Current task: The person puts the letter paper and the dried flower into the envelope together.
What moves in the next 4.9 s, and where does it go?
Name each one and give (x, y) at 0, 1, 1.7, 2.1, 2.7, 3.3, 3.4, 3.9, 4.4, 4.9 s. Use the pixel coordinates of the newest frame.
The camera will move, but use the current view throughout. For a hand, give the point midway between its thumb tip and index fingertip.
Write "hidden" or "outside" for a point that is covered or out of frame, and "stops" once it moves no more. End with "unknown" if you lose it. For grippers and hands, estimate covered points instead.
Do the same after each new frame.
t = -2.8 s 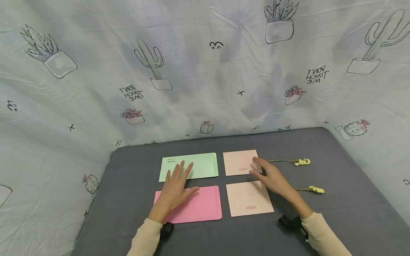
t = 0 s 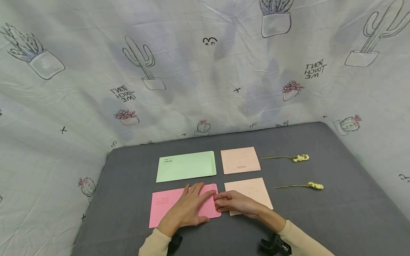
right hand: (212, 202) (216, 203) (247, 185) (255, 187) (257, 189) (261, 185) stops

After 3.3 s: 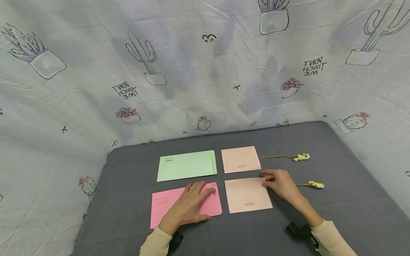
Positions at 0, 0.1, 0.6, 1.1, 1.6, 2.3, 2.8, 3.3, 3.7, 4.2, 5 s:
peach letter paper: (248, 195) (247, 194) (249, 193) (246, 193) (243, 191) (238, 196) (236, 194) (234, 193) (233, 195) (232, 194) (226, 196)
right hand: (260, 179) (260, 179) (260, 178) (260, 178) (259, 177) (251, 183) (250, 184) (248, 184) (246, 186) (245, 184) (241, 187)

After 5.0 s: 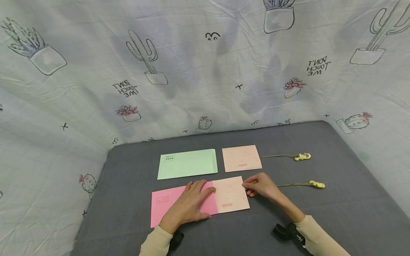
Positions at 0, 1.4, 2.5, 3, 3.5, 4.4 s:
peach letter paper: (226, 196) (221, 196) (213, 195) (212, 196) (212, 196) (208, 197)
right hand: (241, 187) (237, 189) (229, 188) (228, 188) (227, 189) (224, 191)

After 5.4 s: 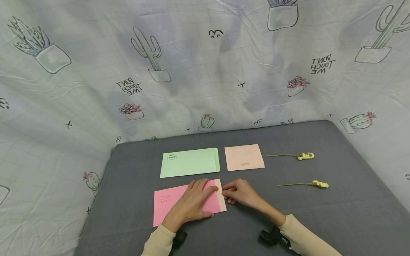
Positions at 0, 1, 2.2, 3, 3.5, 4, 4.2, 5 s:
right hand: (220, 193) (218, 195) (219, 195) (250, 180) (269, 177) (290, 179) (298, 180) (319, 187)

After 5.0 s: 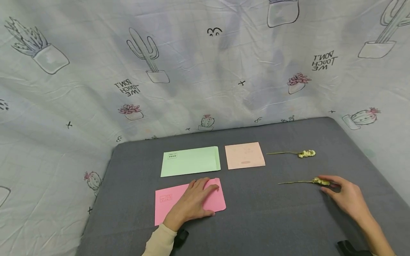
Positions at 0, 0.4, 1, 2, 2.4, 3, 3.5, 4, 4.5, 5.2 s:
yellow dried flower: (312, 182) (311, 182) (293, 179) (260, 181) (250, 183) (247, 182) (246, 182) (240, 183) (233, 182) (229, 185)
right hand: (320, 186) (318, 184) (302, 180) (267, 181) (258, 183) (254, 183) (254, 181) (246, 183) (239, 182) (236, 182)

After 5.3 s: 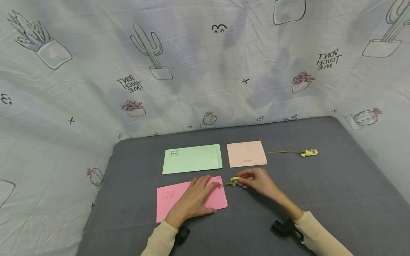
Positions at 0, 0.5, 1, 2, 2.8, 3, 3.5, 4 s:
yellow dried flower: (229, 183) (224, 185) (221, 187) stops
right hand: (237, 180) (234, 180) (228, 182) (226, 185) stops

